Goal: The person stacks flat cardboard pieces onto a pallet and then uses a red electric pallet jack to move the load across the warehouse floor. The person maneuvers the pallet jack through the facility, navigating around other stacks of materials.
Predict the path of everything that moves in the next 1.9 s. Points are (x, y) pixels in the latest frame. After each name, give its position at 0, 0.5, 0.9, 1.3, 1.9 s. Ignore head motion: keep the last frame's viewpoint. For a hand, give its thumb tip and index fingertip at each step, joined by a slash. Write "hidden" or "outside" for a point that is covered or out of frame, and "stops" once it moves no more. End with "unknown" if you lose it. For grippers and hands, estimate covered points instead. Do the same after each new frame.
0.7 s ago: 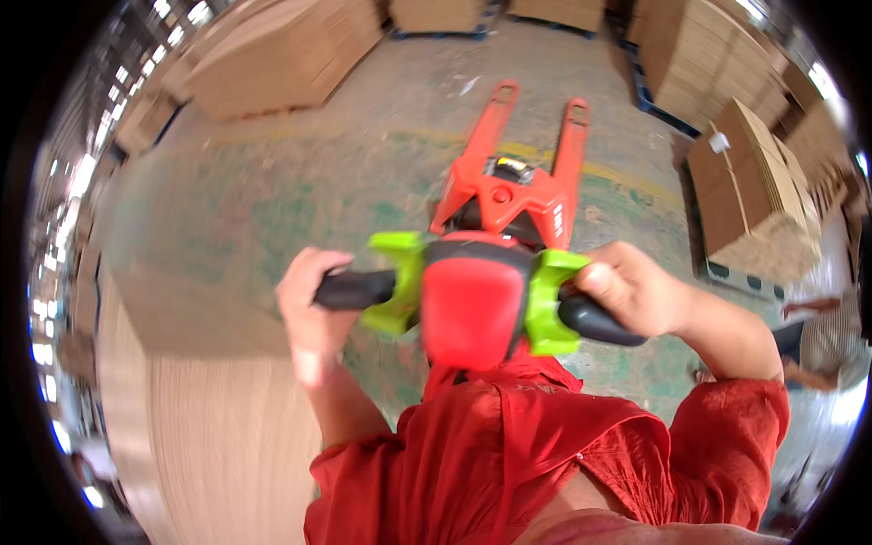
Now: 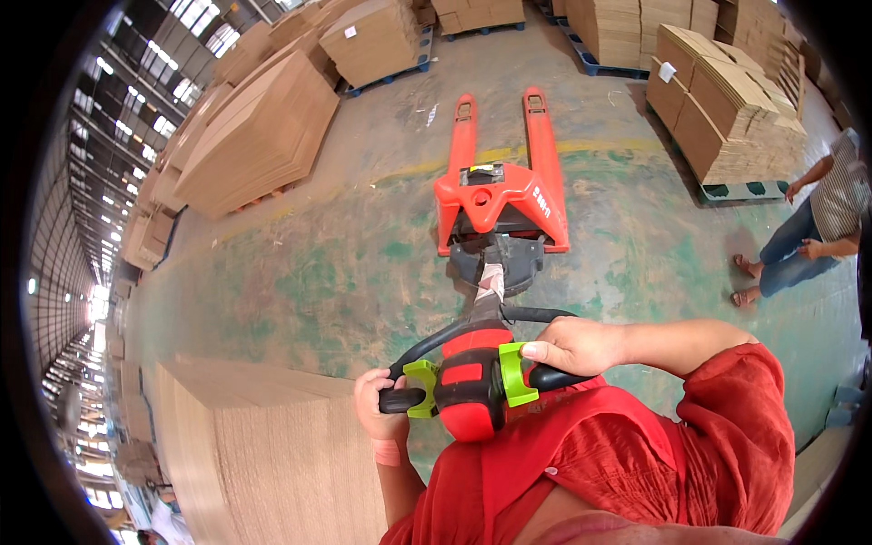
red electric pallet jack: (490, 218) (486, 252) (489, 273) (500, 257) (496, 240)
left hand: (403, 380)/(389, 385) (383, 392)/(371, 388) (384, 363)/(378, 353) (380, 327)/(374, 321) (416, 297)/(410, 293)
right hand: (523, 350)/(554, 368) (472, 404)/(497, 407) (450, 387)/(474, 387) (433, 348)/(452, 353) (462, 311)/(476, 315)

